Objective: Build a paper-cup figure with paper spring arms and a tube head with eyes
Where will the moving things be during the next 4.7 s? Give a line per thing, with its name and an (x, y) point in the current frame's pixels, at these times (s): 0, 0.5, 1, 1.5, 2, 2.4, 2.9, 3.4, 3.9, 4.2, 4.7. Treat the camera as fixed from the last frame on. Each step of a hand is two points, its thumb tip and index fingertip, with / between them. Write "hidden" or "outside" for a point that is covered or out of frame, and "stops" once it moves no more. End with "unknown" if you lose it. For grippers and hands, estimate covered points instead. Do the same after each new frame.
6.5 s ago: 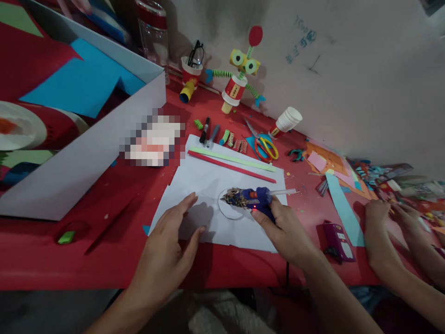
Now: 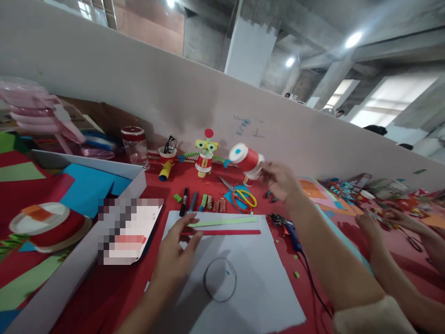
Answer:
red and white paper cup with blue dot: (246, 160) (223, 244) (229, 271) (223, 271) (224, 270) (220, 278) (221, 281) (221, 285) (232, 221) (224, 226) (209, 236)
round cardboard disc: (220, 279) (220, 279) (220, 279) (220, 279) (220, 279) (220, 279) (220, 279) (220, 279) (223, 215) (219, 216) (217, 228)
left hand: (201, 229)/(197, 213) (228, 268)/(222, 224) (187, 224)/(186, 219) (186, 226)/(186, 220) (189, 229)/(188, 224) (190, 229)/(189, 223) (187, 230)/(187, 224) (191, 227)/(189, 222) (184, 216)/(190, 214) (217, 250)/(202, 207) (219, 250)/(209, 220)
right hand: (257, 161)/(258, 166) (221, 269)/(232, 223) (227, 285)/(233, 245) (222, 284)/(226, 245) (222, 285)/(226, 247) (220, 270)/(213, 242) (192, 273)/(188, 248) (210, 276)/(204, 239) (243, 210)/(234, 212) (231, 218)/(223, 223) (225, 257)/(228, 214)

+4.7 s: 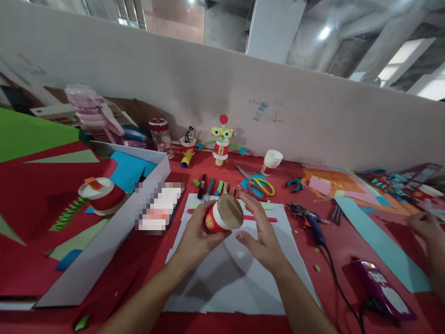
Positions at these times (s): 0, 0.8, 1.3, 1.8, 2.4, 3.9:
red and white paper cup with blue dot: (221, 216) (224, 220) (223, 219) (226, 230) (226, 228) (217, 219)
round cardboard disc: (230, 212) (236, 219) hidden hidden (226, 236) (224, 216)
left hand: (230, 230)/(221, 201) (230, 233)/(224, 207) (228, 228)/(213, 198) unknown
right hand: (234, 234)/(240, 197) (234, 238)/(241, 196) (234, 218)/(228, 212) (250, 208)/(244, 209) (228, 243)/(225, 206) (275, 213)/(276, 206)

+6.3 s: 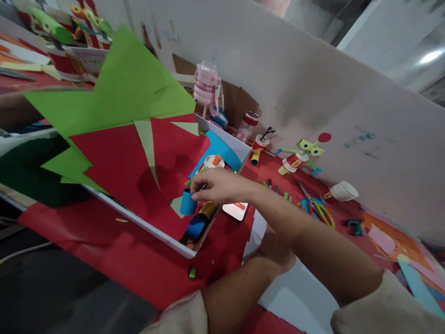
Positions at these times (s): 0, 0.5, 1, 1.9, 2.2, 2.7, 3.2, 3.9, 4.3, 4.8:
blue hot glue gun: (373, 277) (373, 277) (373, 277) (390, 281) (403, 282) (413, 290) (369, 263) (361, 257) (355, 258) (357, 258)
red and white paper cup with blue dot: hidden hidden (287, 222) (298, 246) stops
round cardboard disc: hidden hidden (298, 224) (304, 242) (306, 244) (303, 242) (306, 243) stops
short blue paper tube: (196, 228) (275, 234) (352, 240) (327, 268) stops
long blue paper tube: (188, 201) (179, 208) stops
right hand: (193, 198)/(196, 199) (192, 232)/(193, 227) (337, 241)/(348, 226) (387, 284)/(388, 291) (400, 311)/(390, 292) (420, 302)/(387, 291) (371, 275)/(374, 288) (361, 270)/(370, 285) (356, 270)/(359, 279) (360, 269)/(363, 280)

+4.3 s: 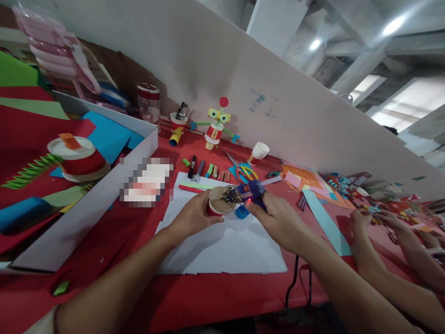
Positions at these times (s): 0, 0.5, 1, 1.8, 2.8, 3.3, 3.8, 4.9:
blue hot glue gun: (249, 193) (251, 192) (247, 185) (252, 187) (251, 183) (253, 186) (252, 188) (242, 181)
right hand: (246, 201)/(252, 207) (250, 199)/(255, 207) (246, 195)/(252, 203) (250, 195)/(257, 202) (250, 192)/(257, 199) (252, 193)/(259, 201) (251, 194)/(258, 202) (242, 188)/(250, 196)

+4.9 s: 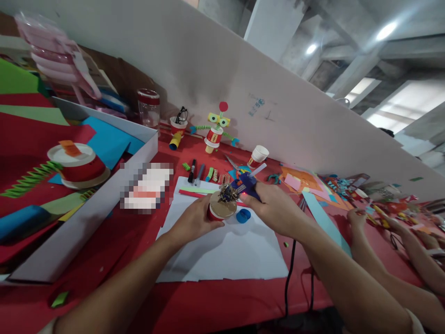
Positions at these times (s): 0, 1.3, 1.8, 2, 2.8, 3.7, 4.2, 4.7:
blue hot glue gun: (243, 186) (291, 200) (289, 209) stops
red and white paper cup with blue dot: (220, 209) (219, 208) (213, 202) (212, 201) (209, 202) (211, 206) (212, 201) (215, 220)
round cardboard disc: (223, 204) (221, 203) (217, 198) (216, 197) (215, 201) (216, 208) (213, 196) (221, 220)
short blue paper tube: (243, 216) (243, 216) (245, 216) (246, 212) (227, 197) (220, 191) (216, 188) (232, 215)
left hand: (223, 223)/(225, 199) (225, 221)/(220, 200) (218, 214)/(214, 193) (217, 211)/(214, 191) (212, 209)/(213, 192) (212, 213)/(220, 194) (221, 214)/(221, 198) (220, 241)/(229, 210)
right hand: (243, 192)/(250, 201) (280, 200)/(282, 203) (247, 222)/(245, 207) (242, 210)/(236, 203) (223, 203)/(219, 189) (216, 177)/(217, 163) (239, 197)/(230, 178) (228, 227)/(222, 205)

